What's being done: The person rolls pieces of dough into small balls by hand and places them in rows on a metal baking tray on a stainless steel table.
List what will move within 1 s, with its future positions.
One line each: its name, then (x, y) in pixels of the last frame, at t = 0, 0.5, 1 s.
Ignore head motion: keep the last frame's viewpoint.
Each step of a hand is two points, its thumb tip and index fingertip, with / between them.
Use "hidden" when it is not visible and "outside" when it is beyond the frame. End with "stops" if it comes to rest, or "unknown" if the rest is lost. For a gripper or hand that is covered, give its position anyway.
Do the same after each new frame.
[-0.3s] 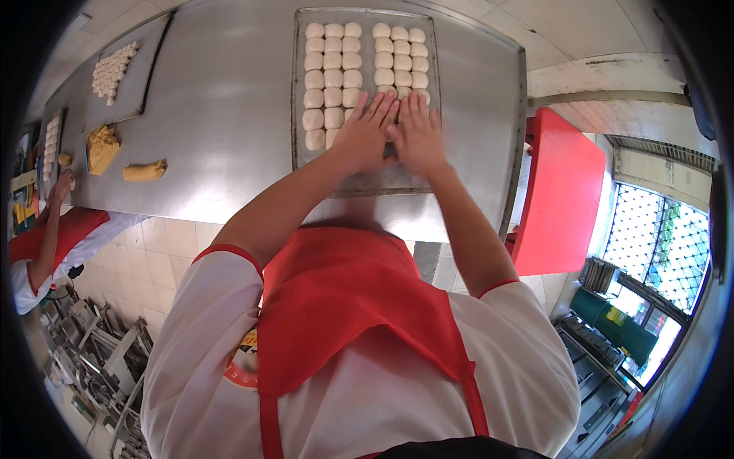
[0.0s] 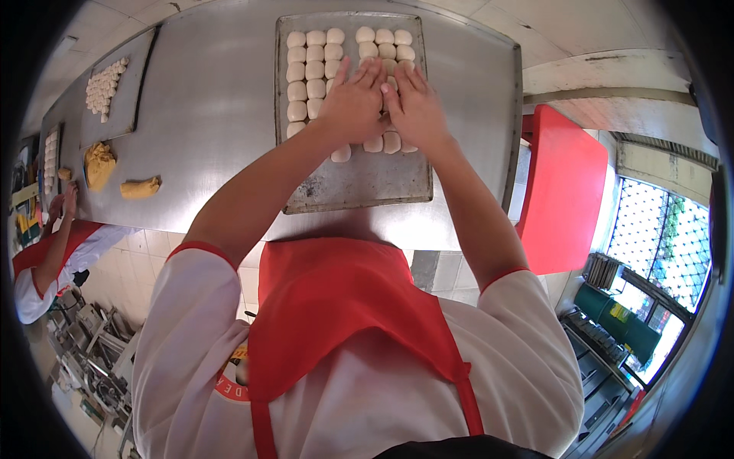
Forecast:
left hand: (390, 130)/(383, 79) (375, 54)/(372, 30) (335, 123)/(332, 90)
right hand: (383, 91)/(397, 65) (382, 50)/(392, 30) (362, 122)/(378, 86)

